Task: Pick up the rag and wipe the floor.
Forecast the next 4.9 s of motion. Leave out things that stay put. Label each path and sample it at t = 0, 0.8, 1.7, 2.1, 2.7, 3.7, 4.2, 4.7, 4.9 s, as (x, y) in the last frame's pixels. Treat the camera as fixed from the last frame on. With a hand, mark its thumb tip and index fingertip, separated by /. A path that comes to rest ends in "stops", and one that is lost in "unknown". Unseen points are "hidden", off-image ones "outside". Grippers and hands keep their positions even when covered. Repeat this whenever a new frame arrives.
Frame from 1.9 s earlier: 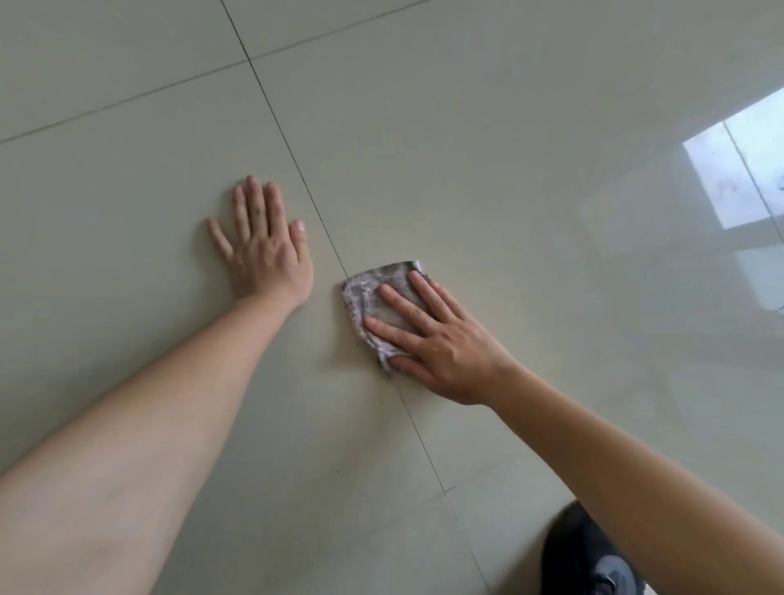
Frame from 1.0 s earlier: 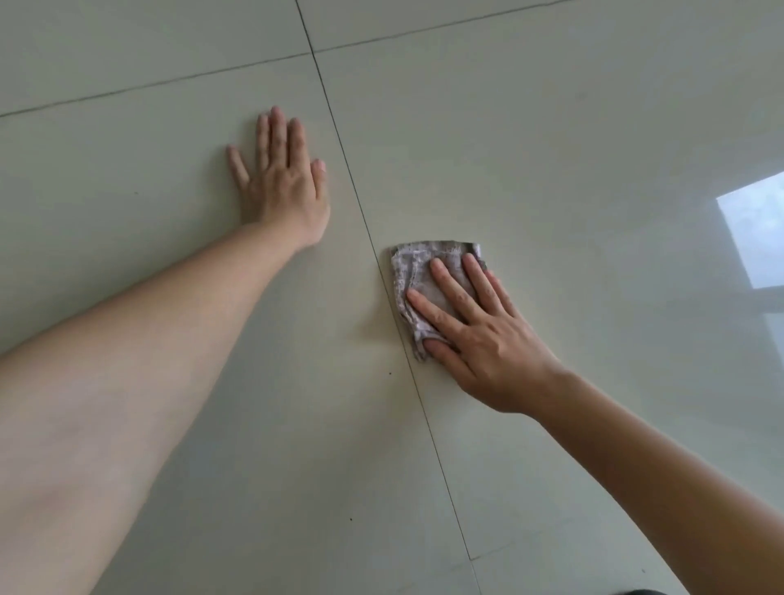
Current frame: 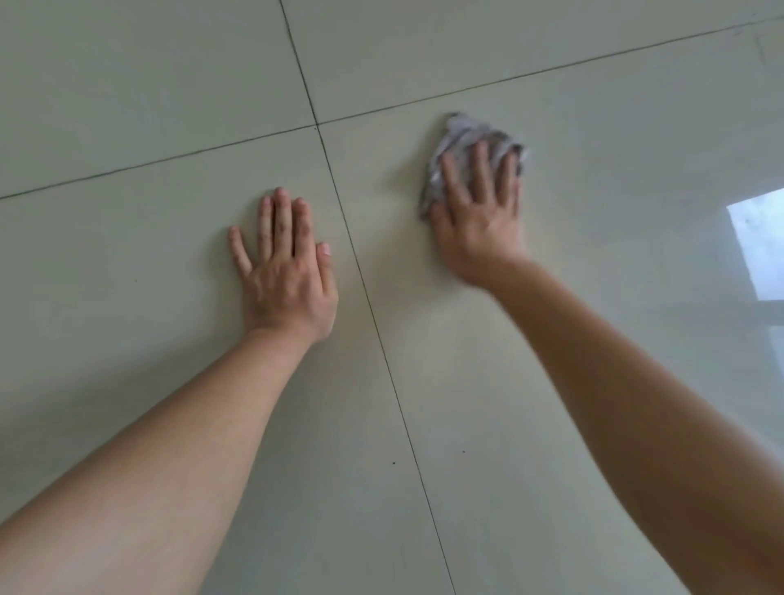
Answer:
small grey-brown rag: (472, 163) (424, 386) (451, 411) (706, 409) outside (671, 362) (723, 301) outside outside
left hand: (319, 245)/(294, 200) (318, 239)/(293, 196) (318, 236)/(291, 194) (513, 298)/(508, 250) (572, 337)/(560, 285) (575, 343)/(561, 284) (578, 346)/(566, 285) (588, 330)/(566, 278) (526, 218)/(500, 158)
right hand: (434, 202)/(446, 165) (429, 443)/(411, 393) (454, 471)/(444, 416) (656, 433)/(677, 393) (755, 490)/outside (659, 416)/(653, 370) (679, 327)/(705, 282) outside outside

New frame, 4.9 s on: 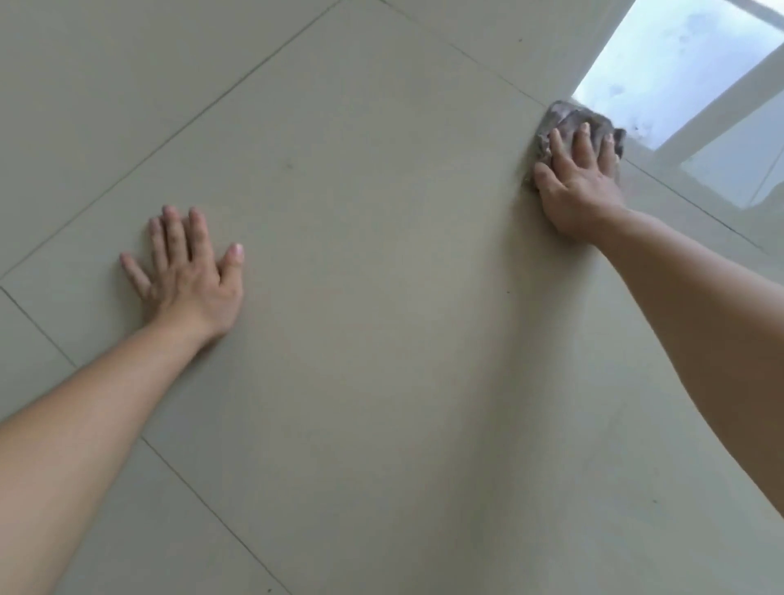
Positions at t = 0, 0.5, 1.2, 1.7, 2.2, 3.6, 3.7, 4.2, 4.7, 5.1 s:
small grey-brown rag: (578, 140) (383, 138) (323, 123) (237, 116) (247, 48) (188, 275) (221, 355) (316, 367) hidden hidden
left hand: (234, 247)/(187, 211) (230, 254)/(188, 223) (233, 255)/(192, 224) (232, 250)/(190, 220) (230, 252)/(190, 222) (135, 377)/(111, 336) (139, 377)/(117, 336) (21, 567)/(60, 533) unknown
right hand: (538, 167)/(553, 131) (383, 180)/(381, 147) (336, 161)/(325, 137) (252, 156)/(236, 137) (237, 77)/(239, 60) (174, 330)/(162, 287) (214, 416)/(199, 369) (386, 416)/(318, 359) unknown

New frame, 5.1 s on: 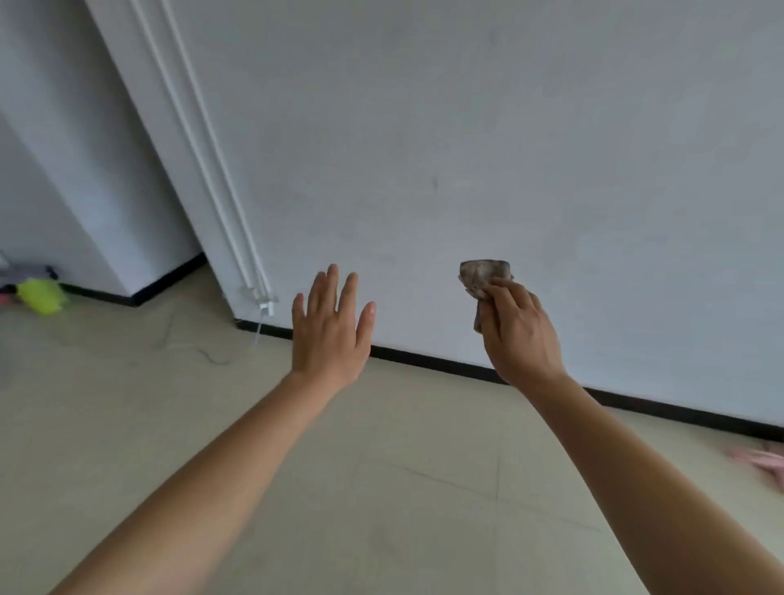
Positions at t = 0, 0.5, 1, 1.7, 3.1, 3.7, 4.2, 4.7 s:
small grey-brown rag: (485, 285) outside outside outside outside outside outside outside
left hand: (368, 302)/(349, 278) outside outside outside outside outside outside outside
right hand: (488, 302)/(485, 293) outside outside outside outside outside outside outside

